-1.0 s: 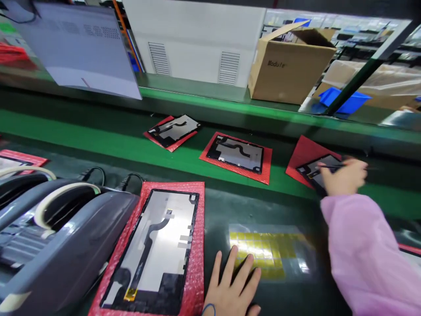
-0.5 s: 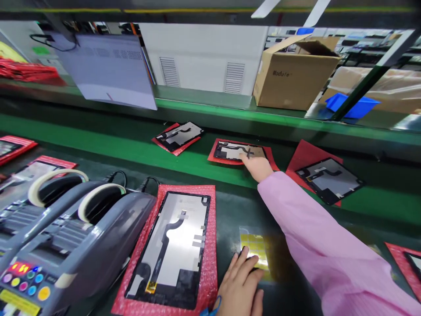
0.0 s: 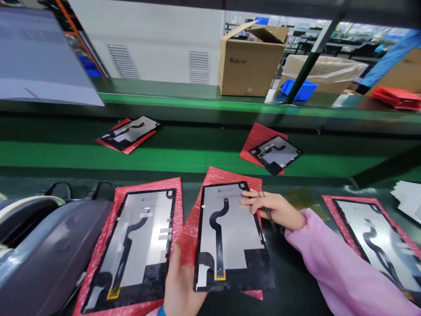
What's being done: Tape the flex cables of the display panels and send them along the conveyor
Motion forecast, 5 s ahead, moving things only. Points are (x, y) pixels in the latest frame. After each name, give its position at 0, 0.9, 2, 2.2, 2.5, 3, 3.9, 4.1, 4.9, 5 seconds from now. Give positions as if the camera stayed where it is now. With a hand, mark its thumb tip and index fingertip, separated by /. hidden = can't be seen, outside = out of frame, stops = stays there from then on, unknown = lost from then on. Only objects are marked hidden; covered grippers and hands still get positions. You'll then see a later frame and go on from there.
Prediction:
display panel on red bubble sleeve: (230, 235) (218, 231) stops
black tweezers: (268, 213) (295, 233) (295, 261) (290, 276) (281, 305) (281, 315) (285, 296) (279, 295) (264, 296) (264, 299)
small yellow tape piece: hidden (267, 223) (251, 249) (241, 257) (236, 276) (237, 278) (235, 277) (236, 278) (222, 281) (222, 281)
left hand: (189, 241)/(215, 234) (207, 304)/(216, 277) (208, 290)/(215, 267) (217, 291)/(225, 273) (240, 283)/(238, 267) (240, 279)/(237, 276) (228, 280)/(233, 283) (230, 285)/(236, 289) (203, 301)/(216, 295) (203, 301)/(216, 295)
right hand: (253, 212)/(255, 217) (275, 223)/(280, 231) (269, 251)/(278, 259) (262, 267)/(272, 273) (253, 296)/(257, 298) (248, 298)/(251, 301) (259, 300)/(262, 293) (253, 304)/(255, 292) (236, 278)/(247, 297) (237, 278)/(246, 298)

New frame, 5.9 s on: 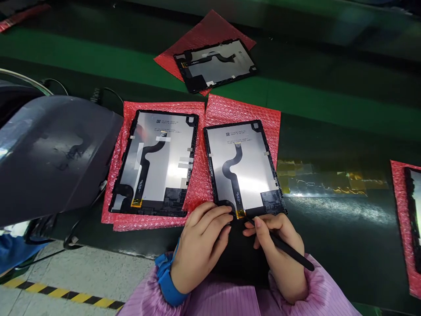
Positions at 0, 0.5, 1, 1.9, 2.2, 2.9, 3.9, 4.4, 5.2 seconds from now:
black tweezers: (283, 245) (282, 246) (283, 247) (285, 249) (292, 241) (310, 247) (314, 225) (289, 223) (288, 234)
small yellow tape piece: (240, 214) (240, 214) (240, 213) (242, 213) (243, 216) (249, 228) (247, 217) (242, 213) (242, 213)
left hand: (225, 225)/(235, 218) (226, 226)/(238, 218) (228, 226)/(240, 217) (230, 226)/(235, 212) (236, 228)/(246, 229) (243, 237)/(246, 244) (223, 225)/(230, 217) (224, 230)/(236, 230) (230, 230)/(240, 230)
right hand: (254, 220)/(264, 237) (254, 222)/(261, 237) (253, 220)/(259, 234) (257, 223)/(265, 239) (270, 220)/(278, 241) (279, 250)/(284, 241) (282, 213)/(289, 228) (262, 211)/(269, 225) (256, 215)/(264, 230)

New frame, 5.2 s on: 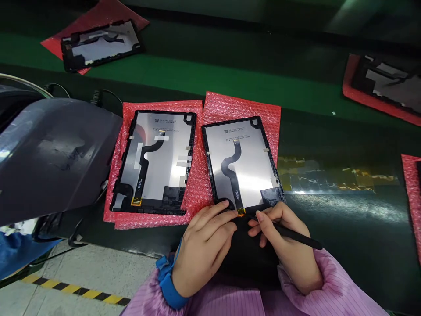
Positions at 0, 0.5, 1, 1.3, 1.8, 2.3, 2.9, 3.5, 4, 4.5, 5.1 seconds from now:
display panel on red bubble sleeve: (241, 165) (241, 165) (241, 165) (241, 165) (241, 165) (241, 165) (236, 171) (407, 33) outside outside outside
display panel on red bubble sleeve: (387, 86) (387, 86) (387, 86) (387, 86) (387, 86) (387, 86) (387, 86) (387, 86) (387, 86) (296, 39) (252, 176)
black tweezers: (288, 233) (309, 227) (327, 244) (344, 259) (297, 191) (243, 159) (270, 135) outside (353, 68) (287, 84) (420, 177)
white tape strips: hidden hidden outside outside (237, 197) (222, 172) (223, 172) hidden hidden hidden hidden
left hand: (229, 229)/(239, 228) (238, 229)/(251, 213) outside outside (225, 245)/(226, 212) (216, 217)/(234, 205) (246, 222)/(234, 196) (235, 213)/(241, 193) (228, 208)/(236, 191) (219, 203)/(234, 193) (227, 187)/(229, 169)
right hand: (255, 213)/(264, 228) (288, 209)/(291, 222) unknown

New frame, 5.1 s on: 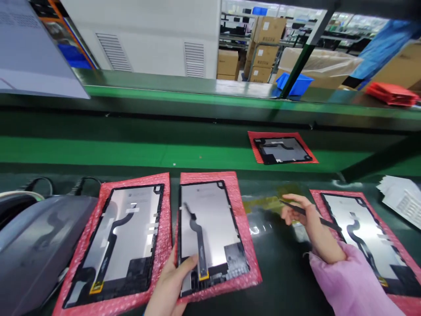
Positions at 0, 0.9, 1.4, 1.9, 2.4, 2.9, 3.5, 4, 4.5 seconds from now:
display panel on red bubble sleeve: (210, 235) (206, 227) stops
black tweezers: (309, 215) (296, 214) (261, 269) (247, 287) (248, 283) (246, 286) (256, 277) (252, 271) (257, 282)
small yellow tape piece: hidden (270, 206) (225, 269) (215, 276) stops
left hand: (193, 250)/(197, 230) (207, 279)/(211, 257) (199, 287)/(206, 263) (202, 287)/(209, 271) (202, 286)/(209, 271) (202, 286)/(209, 271) (198, 288)/(217, 275) outside outside
right hand: (297, 205)/(283, 206) (275, 204)/(283, 212) (243, 258)/(252, 272) (225, 275)/(232, 290) (226, 273)/(234, 288) (224, 274)/(233, 289) (239, 263)/(244, 275) (255, 285)/(247, 285) (255, 281)/(247, 284)

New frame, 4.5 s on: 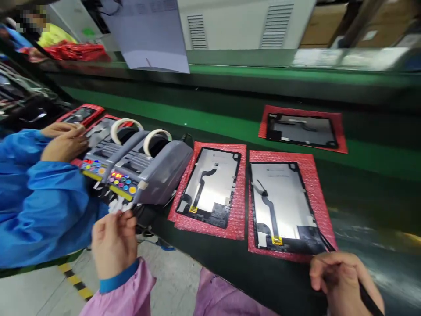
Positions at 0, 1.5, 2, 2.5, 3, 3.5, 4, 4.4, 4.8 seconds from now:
black tweezers: (345, 268) hidden (286, 210) (285, 208) (284, 205) (285, 202) (284, 202) (284, 202) (279, 200)
white tape strips: (118, 206) hidden (270, 200) (266, 194) (262, 188) (266, 185) stops
left hand: (121, 209)/(118, 220) (256, 222)/(254, 210) (256, 229)/(259, 216) (247, 217)/(255, 212) (241, 211)/(254, 208) (252, 217)/(262, 211) (252, 216)/(260, 213) (253, 220)/(265, 217) (262, 222)/(267, 215)

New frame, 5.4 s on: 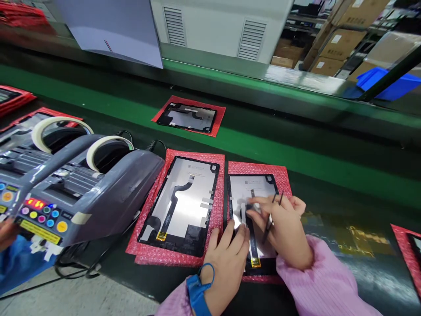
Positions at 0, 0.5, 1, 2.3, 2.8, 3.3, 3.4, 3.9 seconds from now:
display panel on red bubble sleeve: (257, 219) (257, 219) (259, 221) (281, 135) stops
display panel on red bubble sleeve: (410, 252) (410, 252) (410, 252) (410, 252) outside outside outside (195, 221)
black tweezers: (271, 218) (257, 225) (284, 199) outside outside outside outside (258, 168)
left hand: (249, 246)/(249, 233) (251, 255)/(247, 233) (246, 269)/(252, 240) unknown
right hand: (249, 210)/(253, 219) (247, 221)/(241, 207) (276, 197)/(292, 197) (408, 315)/(403, 313) outside outside outside/(417, 291) (225, 180)/(240, 162)

